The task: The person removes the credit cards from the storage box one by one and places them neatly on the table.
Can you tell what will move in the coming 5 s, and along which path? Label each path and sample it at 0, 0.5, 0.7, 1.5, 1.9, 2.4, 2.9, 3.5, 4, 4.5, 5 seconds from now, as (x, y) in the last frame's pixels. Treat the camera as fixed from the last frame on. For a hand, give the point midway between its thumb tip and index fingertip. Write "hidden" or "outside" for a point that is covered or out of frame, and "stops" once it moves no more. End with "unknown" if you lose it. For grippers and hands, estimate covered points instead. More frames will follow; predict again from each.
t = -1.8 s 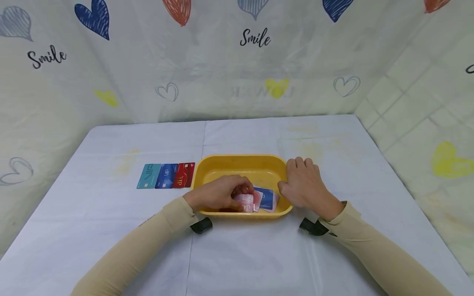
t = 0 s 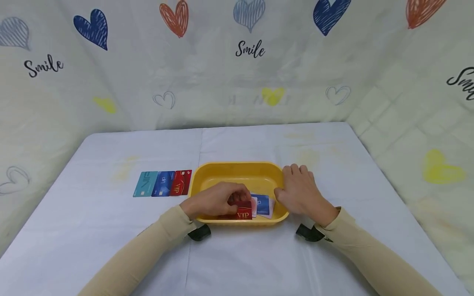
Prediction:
dark red VIP card: (238, 210) (238, 210) (238, 211) (238, 210) (240, 211) (243, 209) (242, 207) (240, 206) (231, 203) (221, 196) (210, 190)
left hand: (252, 207) (252, 206) (251, 206) (249, 205) (248, 204) (249, 203) (248, 202) (243, 201) (234, 197) (222, 189) (210, 184)

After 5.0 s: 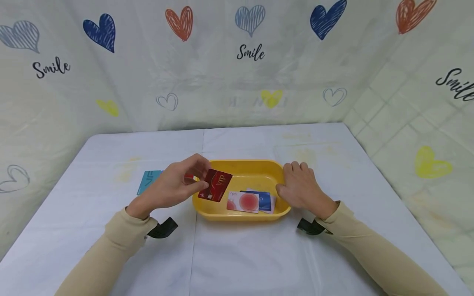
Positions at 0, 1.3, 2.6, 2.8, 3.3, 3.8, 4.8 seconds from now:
dark red VIP card: (215, 185) (174, 173) (147, 170) (145, 170) (137, 171) (133, 173) (127, 178)
left hand: (214, 179) (172, 166) (146, 161) (144, 161) (136, 162) (132, 164) (126, 170)

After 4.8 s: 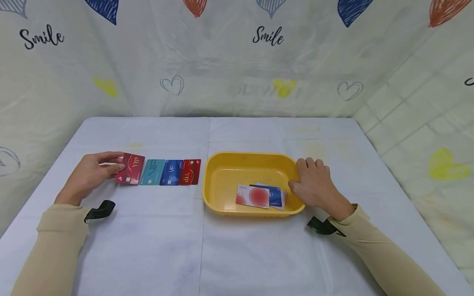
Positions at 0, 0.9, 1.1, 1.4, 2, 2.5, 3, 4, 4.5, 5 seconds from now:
left hand: (128, 159) (129, 164) (128, 165) (129, 164) (138, 153) (159, 148) (184, 149) (227, 157) (240, 162) (246, 170)

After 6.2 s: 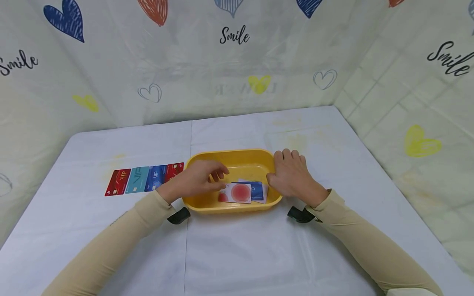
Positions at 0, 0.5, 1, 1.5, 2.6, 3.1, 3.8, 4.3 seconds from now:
left hand: (232, 182) (236, 186) (237, 189) stops

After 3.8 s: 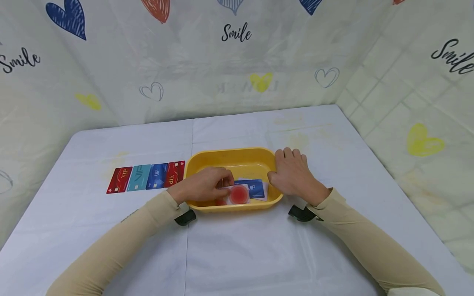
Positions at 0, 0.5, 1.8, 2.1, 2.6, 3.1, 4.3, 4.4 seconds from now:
white card with pink circles: (234, 195) (233, 195) (231, 196) (232, 195) (231, 191) (229, 189) (219, 183) (218, 183)
left hand: (238, 191) (238, 191) (237, 194) (236, 191) (236, 182) (234, 182) (221, 177) (220, 177)

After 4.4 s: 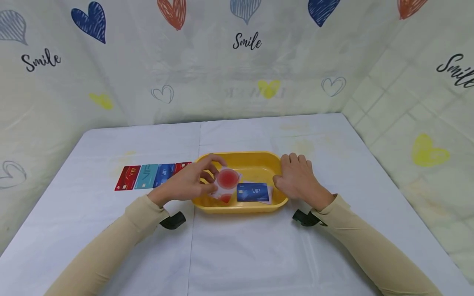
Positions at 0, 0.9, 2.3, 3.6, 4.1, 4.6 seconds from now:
white card with pink circles: (226, 184) (213, 175) (182, 165) (154, 164) (148, 168) (143, 169)
left hand: (228, 178) (215, 169) (181, 158) (152, 158) (145, 161) (140, 162)

